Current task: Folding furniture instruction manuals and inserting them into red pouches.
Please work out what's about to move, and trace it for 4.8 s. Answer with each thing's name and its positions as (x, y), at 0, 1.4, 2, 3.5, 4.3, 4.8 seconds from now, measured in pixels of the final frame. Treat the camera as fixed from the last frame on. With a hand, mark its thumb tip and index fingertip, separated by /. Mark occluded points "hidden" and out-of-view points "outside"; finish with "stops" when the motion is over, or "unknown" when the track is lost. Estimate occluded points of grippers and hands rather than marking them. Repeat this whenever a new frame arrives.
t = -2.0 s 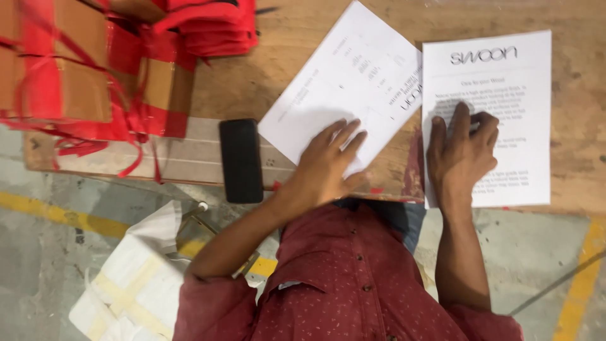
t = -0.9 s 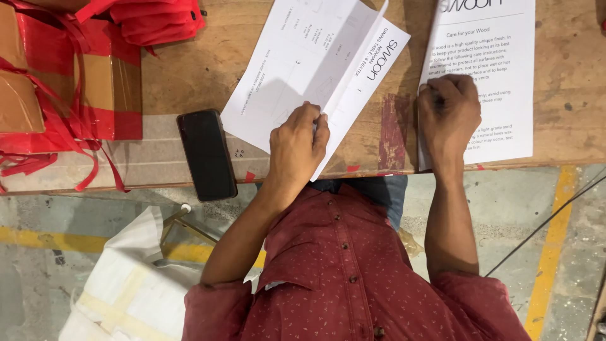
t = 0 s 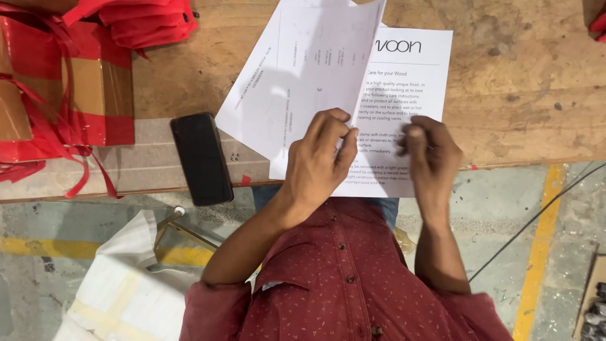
white wood care instruction sheet: (388, 112) (339, 104) (349, 90) (498, 73) (485, 35) (460, 82)
left hand: (353, 131)/(342, 134) (311, 132)/(282, 93) (320, 120)/(272, 68) (361, 66)/(353, 52) (408, 117)/(432, 88) (390, 99)/(409, 89)
right hand: (412, 131)/(408, 125) (380, 171)/(390, 153) (395, 158)/(397, 153) (524, 99)/(548, 82) (415, 117)/(432, 99) (434, 124)/(464, 101)

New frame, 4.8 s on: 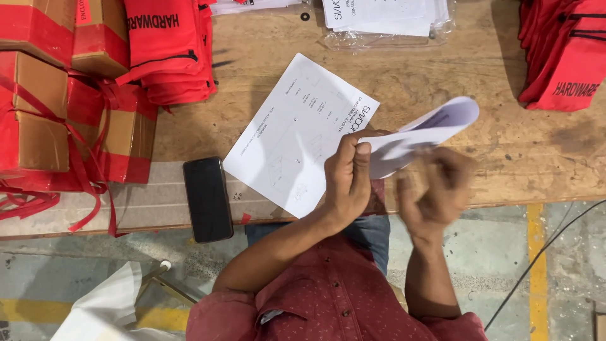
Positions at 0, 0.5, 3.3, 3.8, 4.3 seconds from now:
white wood care instruction sheet: (417, 135) (412, 160) hidden (372, 191) (356, 176)
left hand: (367, 147)/(381, 141) (378, 151)/(379, 132) (288, 208)/(286, 195) (312, 220)/(308, 213) (323, 197)/(330, 179)

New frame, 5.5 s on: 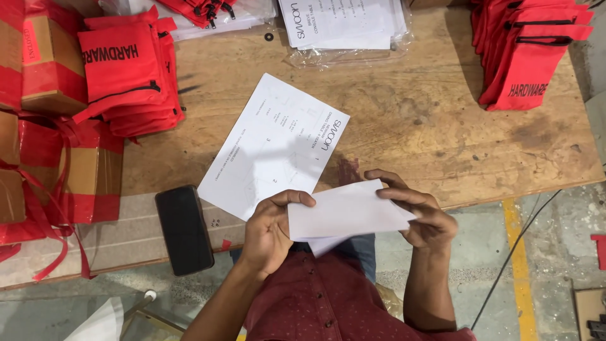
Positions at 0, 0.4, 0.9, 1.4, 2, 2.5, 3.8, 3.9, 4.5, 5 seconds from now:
white wood care instruction sheet: (348, 211) (362, 179) (348, 186) (351, 208) (358, 202) (361, 200) (351, 217) (352, 218) (351, 215) (351, 213)
left hand: (290, 216)/(310, 203) (321, 206)/(326, 186) (319, 207)/(327, 190) (313, 212)/(317, 187) (316, 214)/(342, 198) (326, 215)/(338, 195) (339, 233)/(341, 218) (339, 232)/(340, 217) (338, 235)/(330, 230) (324, 240)/(314, 219)
right hand: (403, 211)/(380, 194) (395, 181)/(384, 176) (392, 184)/(388, 177) (380, 222)/(383, 204) (382, 195)/(380, 190) (379, 193)/(378, 188) (360, 192)/(364, 190) (366, 190)/(369, 189) (364, 193)/(369, 194) (379, 184)/(379, 187)

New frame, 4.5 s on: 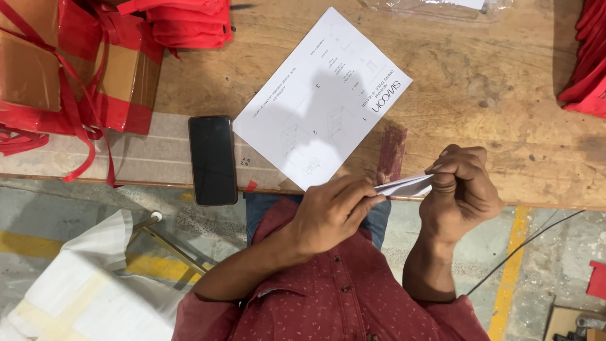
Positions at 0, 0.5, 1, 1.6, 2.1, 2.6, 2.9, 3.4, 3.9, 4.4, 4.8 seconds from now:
white wood care instruction sheet: (405, 186) (409, 183) (406, 182) (403, 182) (399, 177) (386, 210) (371, 203) (431, 158) (431, 162) (416, 186) (397, 173)
red HARDWARE zip pouch: hidden hidden hidden outside outside (382, 58) (350, 116) (349, 113) (368, 124) (370, 111) (380, 110)
left hand: (380, 202)/(372, 194) (373, 204)/(370, 180) (393, 195)/(381, 196) (375, 189)/(372, 189) (365, 185)/(366, 181) (347, 218)/(341, 216) (335, 211)/(329, 210) (363, 132)/(357, 97) (360, 117)/(352, 78) (371, 148)/(373, 139) (381, 149)/(379, 146)
right hand: (436, 166)/(435, 168) (455, 160)/(450, 163) (395, 188)/(398, 188) outside outside (426, 50)/(428, 47) (385, 104)/(379, 101) (418, 176)/(417, 169) (433, 173)/(431, 164) (430, 188)/(429, 177) (415, 174)/(410, 161)

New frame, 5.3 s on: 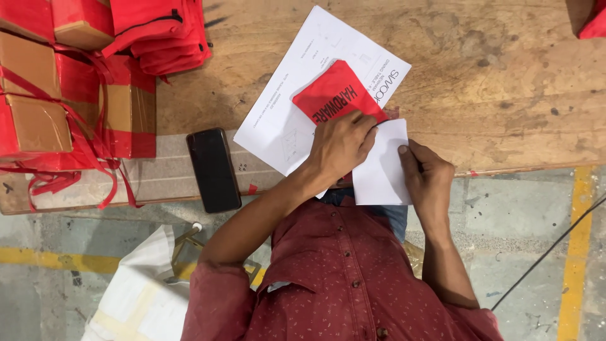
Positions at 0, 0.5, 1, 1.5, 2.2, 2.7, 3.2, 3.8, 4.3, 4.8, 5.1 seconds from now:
white wood care instruction sheet: (383, 166) (371, 174) (377, 179) (375, 182) (372, 176) (369, 169) (379, 167) (381, 167) (383, 170) (387, 176) (391, 169)
red HARDWARE zip pouch: (339, 104) (335, 102) (336, 105) (336, 106) (335, 120) (324, 122) (328, 119) (334, 108) (343, 121) (350, 127) (357, 138)
left hand: (374, 130)/(371, 127) (374, 129)/(372, 124) (370, 140)/(376, 129) (366, 145)/(363, 135) (355, 159)/(354, 151) (322, 167)/(320, 149) (329, 177)/(329, 156) (349, 150)/(359, 129) (372, 158)/(378, 142) (362, 171)/(371, 161) (367, 182)/(382, 169)
right hand: (405, 149)/(405, 139) (386, 154)/(386, 139) (382, 139)/(382, 144) (379, 146)/(378, 133) (389, 180)/(386, 178) (386, 172)/(383, 172) (403, 160)/(400, 157) (384, 178)/(375, 181) (378, 176)/(373, 184) (385, 188)/(380, 179) (379, 178)/(372, 181)

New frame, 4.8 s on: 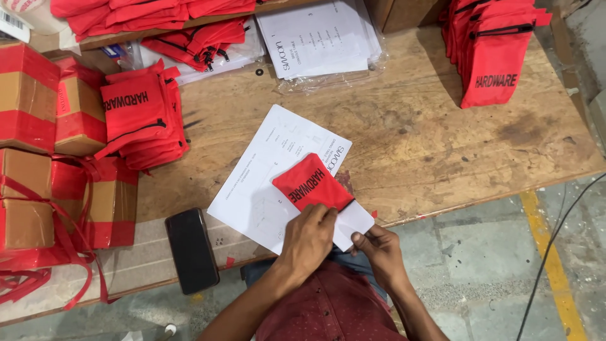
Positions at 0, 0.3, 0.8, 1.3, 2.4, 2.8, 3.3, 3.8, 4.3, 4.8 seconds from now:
white wood care instruction sheet: (352, 224) (354, 218) (332, 205) hidden hidden hidden hidden hidden hidden hidden
red HARDWARE zip pouch: (312, 188) (321, 196) (302, 186) (300, 196) (301, 200) (306, 196) (304, 202) (295, 200) (304, 201) (302, 203)
left hand: (330, 222)/(335, 212) (336, 230)/(345, 217) (316, 217)/(326, 202) (323, 211)/(328, 192) (298, 239)/(293, 224) (291, 235)/(294, 222) (290, 243)/(294, 230) (309, 248)/(291, 226) (305, 247)/(293, 239) (298, 248)/(294, 235)
right hand: (353, 235)/(348, 228) (346, 227)/(341, 231) (326, 216)/(328, 217) (323, 242)/(335, 231) (310, 248)/(307, 236) (311, 247)/(304, 233) (310, 247)/(305, 234) (311, 238)/(310, 231) (350, 209)/(353, 209) (346, 215)/(345, 197)

